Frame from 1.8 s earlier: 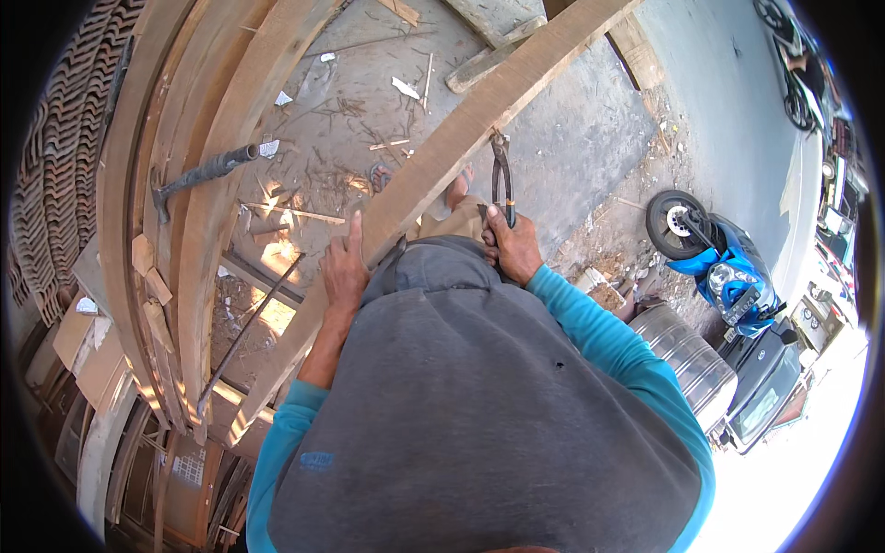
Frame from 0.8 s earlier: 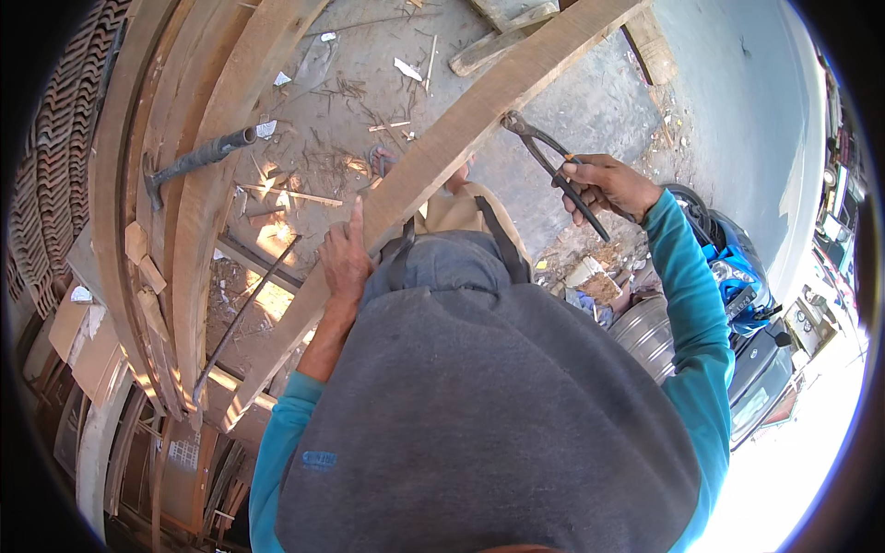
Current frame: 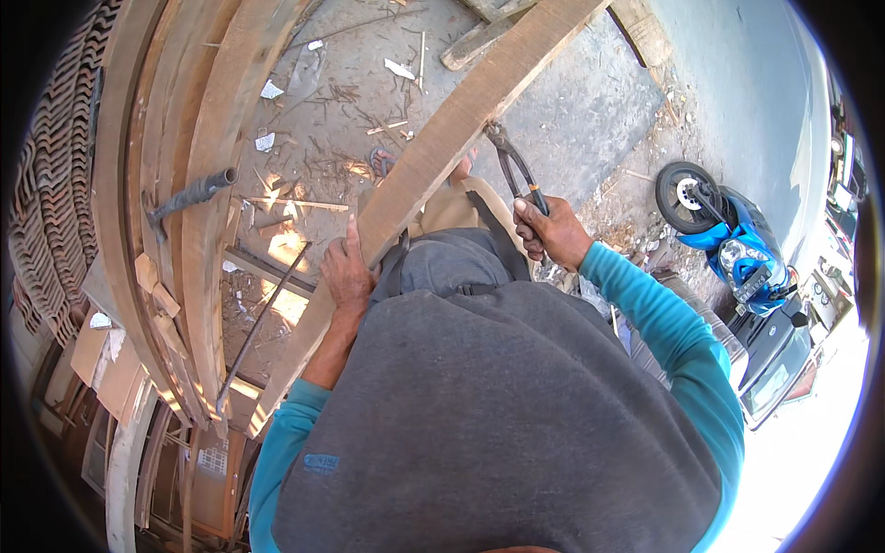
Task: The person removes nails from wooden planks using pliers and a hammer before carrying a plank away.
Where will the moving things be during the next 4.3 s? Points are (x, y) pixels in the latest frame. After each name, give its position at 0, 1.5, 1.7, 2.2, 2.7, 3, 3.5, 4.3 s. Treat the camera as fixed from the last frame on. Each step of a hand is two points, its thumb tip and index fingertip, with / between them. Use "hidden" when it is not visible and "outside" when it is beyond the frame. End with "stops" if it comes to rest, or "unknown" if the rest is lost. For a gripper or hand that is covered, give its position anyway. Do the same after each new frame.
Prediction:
long wooden plank: (436, 152) (429, 139) (423, 123) (369, 185) (362, 197) (362, 203) (392, 171) (383, 169)
black pincer pliers: (516, 169) (505, 169) (491, 171) (535, 124) (480, 120) (304, 95) (223, 120) (184, 118)
left hand: (374, 264)/(349, 219) (361, 251)/(344, 205) (355, 250)/(346, 202) (357, 241)/(343, 202) (368, 231)/(353, 197) (365, 233)/(345, 191) (370, 237)/(345, 195) (365, 239)/(345, 198)
right hand: (516, 201)/(524, 225) (520, 203)/(511, 191) (510, 204)/(497, 196) (541, 140)/(525, 130) (472, 154)/(464, 137) (310, 167)/(295, 134) (231, 151)/(233, 128) (416, 109)/(413, 80)

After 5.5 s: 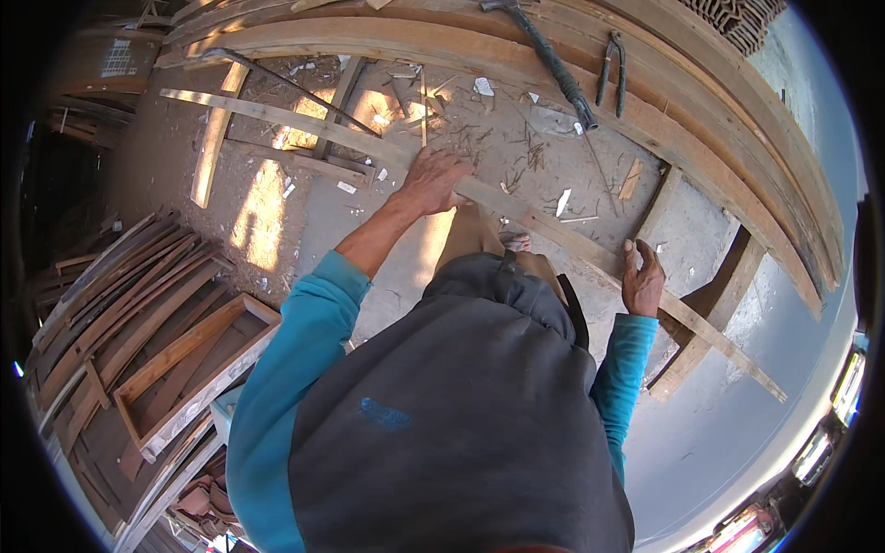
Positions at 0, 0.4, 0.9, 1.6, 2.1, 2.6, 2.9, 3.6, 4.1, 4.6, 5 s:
long wooden plank: (509, 207) (491, 219) (521, 243) (516, 233) (522, 224) (520, 215) stops
left hand: (464, 203)/(470, 166) (453, 216)/(464, 184) (441, 219)/(457, 185) (435, 212)/(449, 184) (443, 196)/(450, 171) stops
right hand: (627, 246)/(637, 244) (599, 273)/(616, 263) (597, 284)/(612, 272) (588, 272)/(604, 265) (604, 267)/(626, 254) (601, 253)/(624, 241) (602, 247)/(620, 241) stops

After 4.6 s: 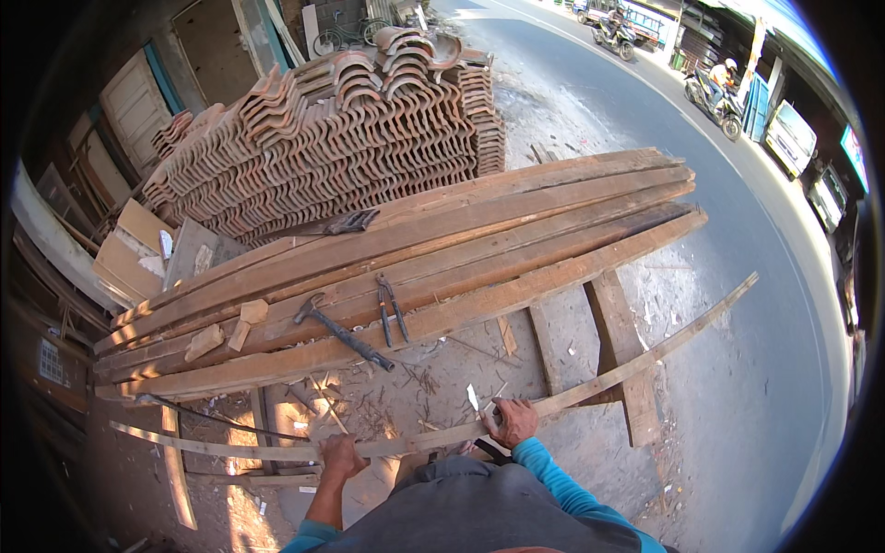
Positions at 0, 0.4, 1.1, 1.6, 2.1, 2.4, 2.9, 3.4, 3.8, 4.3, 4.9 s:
long wooden plank: (429, 440) (428, 438) (427, 436) (429, 437) (427, 437) (426, 437) (424, 434) (428, 430) (444, 412) (369, 379) (369, 379)
left hand: (367, 459)/(358, 443) (366, 459)/(358, 442) (367, 459)/(359, 440) (367, 459)/(357, 441) (367, 459)/(357, 443) (368, 458)/(356, 441) (368, 459)/(355, 439) (369, 458)/(355, 437) (390, 474)/(367, 447) outside outside
right hand: (481, 415)/(494, 403) (483, 414)/(495, 403) (482, 414)/(493, 403) (482, 415)/(493, 404) (482, 414)/(494, 403) (482, 414)/(494, 404) (482, 412)/(493, 404) (484, 411)/(495, 402) (494, 416)/(506, 394) (440, 528)/(441, 513) (440, 510)/(450, 501)

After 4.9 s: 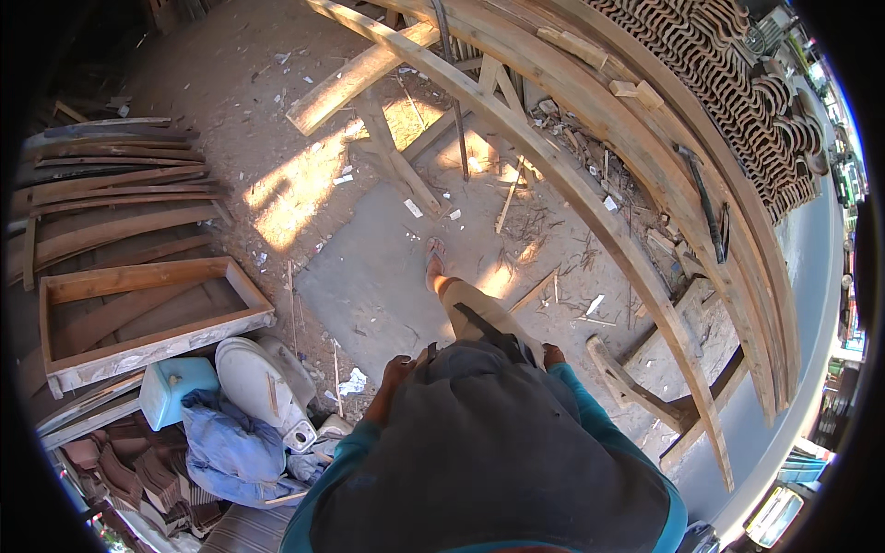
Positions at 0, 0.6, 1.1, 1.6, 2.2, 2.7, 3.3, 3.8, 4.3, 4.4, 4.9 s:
long wooden plank: (588, 205) (580, 210) (567, 235) (541, 244) (491, 228) (502, 251) (523, 248) (513, 226) stops
claw hammer: (704, 198) (704, 198) (704, 198) (704, 198) (700, 212) (699, 173) (533, 181) (468, 184) (441, 140) (454, 118) (429, 65)
left hand: (414, 362)/(409, 358) (345, 307)/(348, 307) (311, 270)/(310, 271) (371, 128)/(375, 117) (420, 133)/(433, 107) (415, 114)/(438, 100) (424, 117)/(437, 105) (424, 127)/(431, 102) (420, 129)/(426, 106) stops
right hand: (529, 350)/(536, 351) (485, 130)/(499, 120) (484, 151)/(516, 153) (467, 165)/(503, 153) (698, 212)/(719, 215) (692, 187)/(696, 200) (517, 192)/(514, 200) (452, 197)/(455, 205) (427, 162)/(437, 168) (428, 144)/(448, 147) (397, 89)/(422, 96)

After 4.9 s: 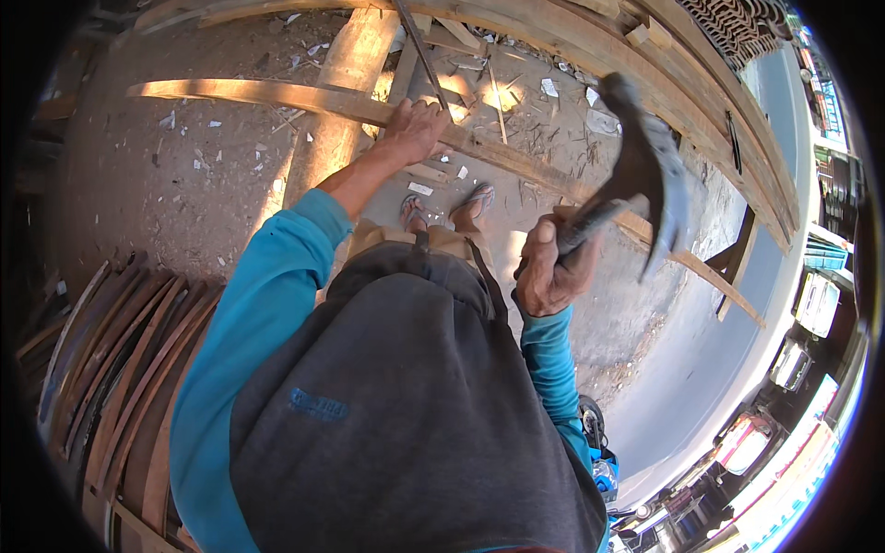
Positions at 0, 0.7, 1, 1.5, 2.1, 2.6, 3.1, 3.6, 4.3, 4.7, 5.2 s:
claw hammer: (602, 207) (700, 364) (498, 195) (494, 206) (498, 206) (681, 391) (723, 307) (587, 162) (515, 216) (553, 247) (544, 237)
left hand: (448, 151)/(441, 122) (444, 150)/(441, 122) (450, 140)/(446, 112) (447, 149)/(451, 121) (445, 146)/(449, 119) (438, 144)/(443, 119) (438, 143)/(442, 118) (442, 143)/(445, 120) (445, 150)/(447, 123) (433, 161)/(447, 121) (417, 135)/(443, 104)
right hand: (544, 224)/(558, 208) (693, 340)/(686, 290) (485, 215)/(497, 220) (484, 230)/(500, 234) (486, 226)/(501, 231) (676, 347)/(686, 289) (673, 276)/(668, 228) (551, 190)/(556, 193) (500, 235)/(509, 246) (528, 263)/(526, 279) (523, 259)/(527, 267)

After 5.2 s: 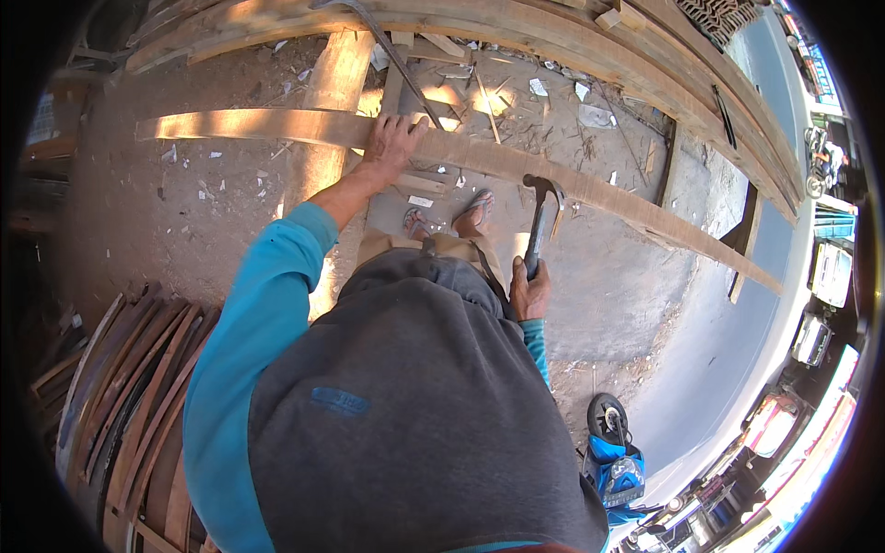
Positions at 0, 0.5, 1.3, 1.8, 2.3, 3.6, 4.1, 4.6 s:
long wooden plank: (532, 169) (542, 146) (538, 146) (540, 145) (544, 152) (576, 209) (528, 191) (526, 187)
claw hammer: (535, 235) (743, 328) (706, 315) (557, 182) (508, 191) (501, 216) (648, 295) (488, 202)
left hand: (405, 149)/(425, 116) (404, 131)/(418, 114) (402, 132)/(403, 119) (409, 129)/(416, 113) (413, 127)/(415, 115) (402, 171)/(399, 144) (408, 177)/(399, 151) (412, 177)/(405, 148)
right hand: (518, 259)/(525, 268) (702, 289)/(700, 263) (698, 263)/(701, 230) (532, 218)/(535, 233) (491, 216)/(499, 230) (490, 249)/(504, 242) (584, 281)/(590, 273) (481, 251)/(504, 232)

